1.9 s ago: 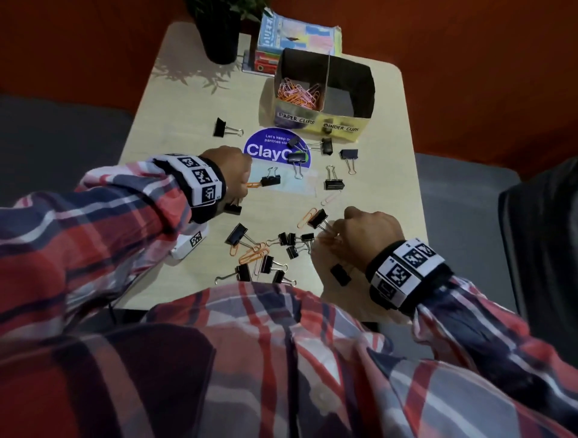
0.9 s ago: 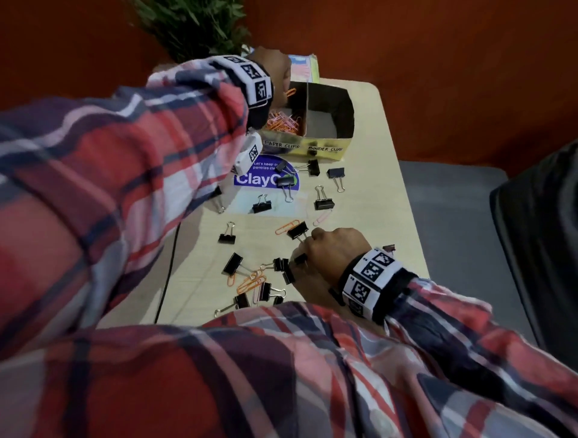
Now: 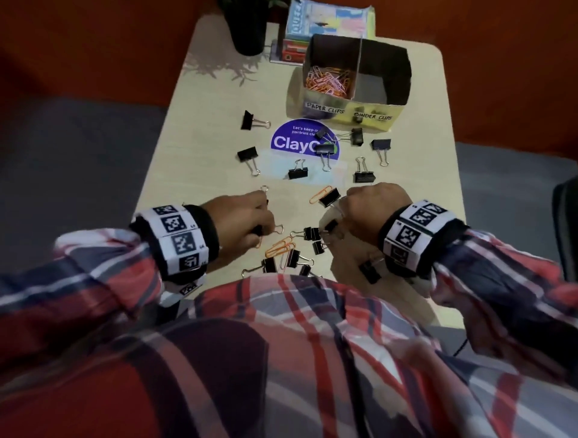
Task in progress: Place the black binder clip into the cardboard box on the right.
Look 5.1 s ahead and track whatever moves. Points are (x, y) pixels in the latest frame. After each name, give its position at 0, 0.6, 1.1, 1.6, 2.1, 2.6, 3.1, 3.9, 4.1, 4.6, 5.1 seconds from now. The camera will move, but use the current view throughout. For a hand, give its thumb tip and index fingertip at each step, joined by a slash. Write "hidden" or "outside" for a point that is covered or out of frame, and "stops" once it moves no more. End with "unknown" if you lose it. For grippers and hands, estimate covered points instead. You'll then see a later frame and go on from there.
black binder clip: (258, 229) (253, 195) (296, 180) hidden hidden hidden hidden hidden hidden hidden hidden
black binder clip: (330, 198) (330, 198) (345, 187) (340, 169) (325, 163) stops
bunch of orange paper clips: (280, 247) (280, 247) (280, 247) (280, 247) (280, 247) (280, 247) (307, 233) (347, 212) (339, 209) (331, 207) (323, 203)
bunch of orange paper clips: hidden (370, 225) (370, 225) (370, 225) (370, 225) (370, 225) (370, 225) (383, 213) hidden hidden hidden
left hand: (260, 238)/(270, 229) (256, 229)/(271, 223) (295, 215)/(306, 213) (320, 191)/(332, 181) (285, 181)/(305, 154) (307, 192)/(316, 175) (374, 223)/(378, 216) (348, 218)/(345, 200) (343, 215)/(342, 195) (328, 206)/(324, 203) (320, 200)/(321, 193)
right hand: (343, 214)/(338, 211) (285, 277)/(275, 266) (339, 225)/(322, 210) (385, 214)/(370, 205) (350, 215)/(338, 192) (409, 214)/(382, 187) (403, 234)/(382, 228) (362, 206)/(362, 200) (357, 205)/(351, 197) (345, 207)/(343, 206) (345, 204)/(345, 200)

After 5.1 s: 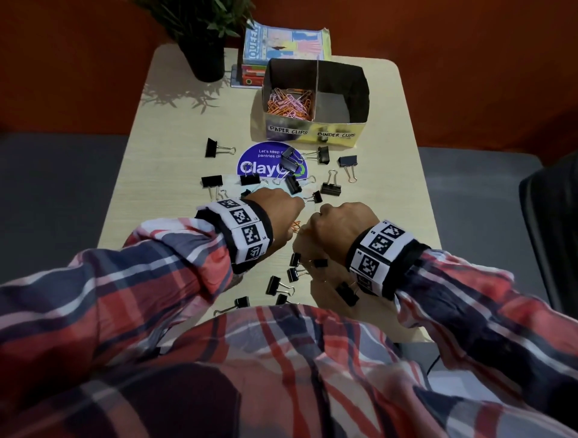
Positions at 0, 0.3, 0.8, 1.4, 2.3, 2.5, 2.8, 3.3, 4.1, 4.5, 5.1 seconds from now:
black binder clip: (347, 294) (347, 294) (347, 294) (347, 294) (347, 294) (347, 294) (347, 294) (320, 286) (298, 244) (309, 223) (320, 189)
black binder clip: (241, 303) (241, 303) (241, 303) (241, 303) (241, 303) (241, 303) (241, 303) (241, 303) (280, 290) hidden hidden
black binder clip: (274, 285) (274, 285) (274, 285) (274, 285) (274, 285) (274, 285) (274, 285) (274, 285) (287, 270) (283, 234) hidden
bunch of orange paper clips: (294, 227) (293, 172) hidden hidden hidden hidden hidden hidden hidden hidden hidden
left hand: (291, 223)/(291, 217) (280, 183)/(282, 181) (292, 92)/(292, 93) (291, 249)/(311, 224) (286, 230)/(287, 237) (278, 223)/(280, 227) (297, 116)/(294, 113) (280, 136)/(279, 114) (272, 293)/(290, 283) (294, 297)/(299, 242) (295, 262)/(298, 235)
right hand: (315, 226)/(316, 221) (318, 222)/(314, 221) (311, 217)/(316, 222) (317, 109)/(322, 111) (354, 132)/(353, 137) (394, 217)/(388, 205) (364, 299)/(370, 235) (320, 286)/(320, 269) (299, 244)/(281, 229) (314, 226)/(296, 210) (317, 192)/(311, 189)

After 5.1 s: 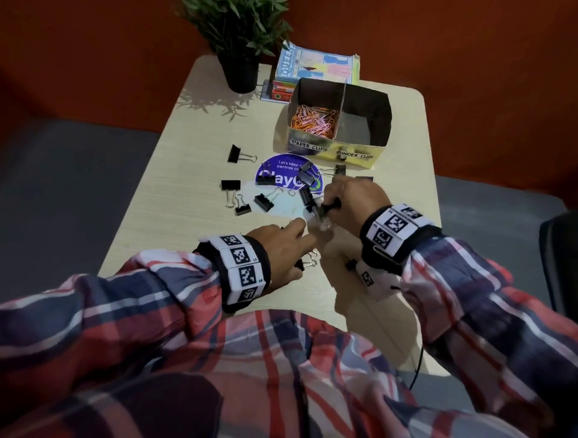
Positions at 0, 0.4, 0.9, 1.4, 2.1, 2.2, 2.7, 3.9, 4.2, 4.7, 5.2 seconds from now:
black binder clip: (236, 154) (236, 154) (236, 154) (236, 154) (236, 154) (236, 154) (236, 154) (240, 150) (260, 157) stops
black binder clip: (266, 180) (266, 180) (266, 180) (266, 180) (266, 180) (266, 180) (266, 180) (266, 180) (275, 194) hidden hidden
black binder clip: (348, 204) (348, 204) (348, 204) (348, 204) (343, 210) (346, 216) hidden hidden hidden hidden hidden
black binder clip: (332, 205) (354, 107) hidden hidden hidden hidden hidden hidden hidden hidden hidden
left hand: (299, 273)/(306, 246) (295, 257)/(313, 238) (308, 247)/(321, 232) (314, 245)/(326, 227) (308, 242)/(320, 227) (309, 243)/(324, 226) (319, 236)/(329, 228) (248, 213)/(242, 165) (273, 220)/(281, 185) (300, 230)/(315, 219) (318, 285)/(329, 252)
right hand: (330, 208)/(324, 204) (364, 110)/(360, 103) (376, 165)/(372, 154) (343, 245)/(345, 241) (346, 213)/(336, 203) (347, 218)/(340, 209) (355, 234)/(352, 235) (338, 239)/(337, 230) (343, 233)/(343, 223) (370, 116)/(361, 104) (356, 173)/(343, 155)

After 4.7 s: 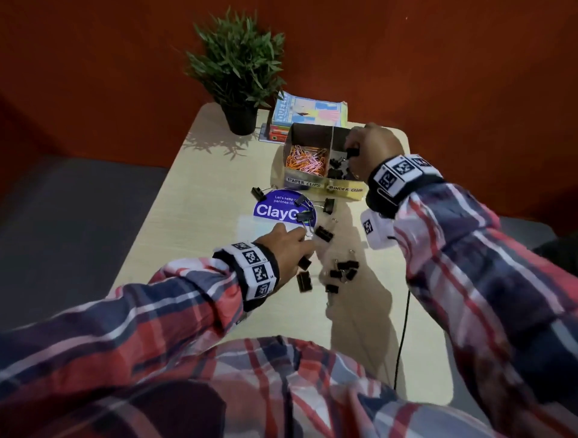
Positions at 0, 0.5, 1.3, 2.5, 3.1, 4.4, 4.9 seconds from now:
left hand: (295, 261)/(309, 251) (313, 315)/(323, 283) (278, 290)/(294, 287) (257, 197)/(255, 180) (308, 232)/(327, 221) (298, 250)/(302, 242) (327, 213)/(335, 210)
right hand: (356, 158)/(347, 147) (345, 208)/(333, 192) (337, 253)/(330, 243) (325, 275)/(325, 262) (338, 264)/(337, 255) (332, 310)/(325, 286) (321, 320)/(322, 318)

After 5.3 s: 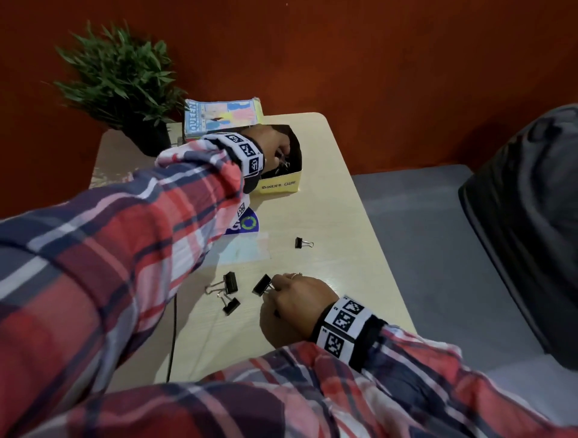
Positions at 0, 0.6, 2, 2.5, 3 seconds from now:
black binder clip: (229, 283) (229, 283) (238, 296) (259, 193) hidden
small black binder clip: (231, 306) (231, 306) (282, 313) hidden hidden
left hand: (277, 157)/(286, 151) (247, 312)/(258, 259) (248, 282)/(255, 269) (266, 203)/(267, 181) (282, 156)/(278, 143)
right hand: (275, 300)/(274, 298) (296, 267)/(294, 270) (278, 308)/(275, 299) (273, 322)/(279, 317) (275, 332)/(283, 329)

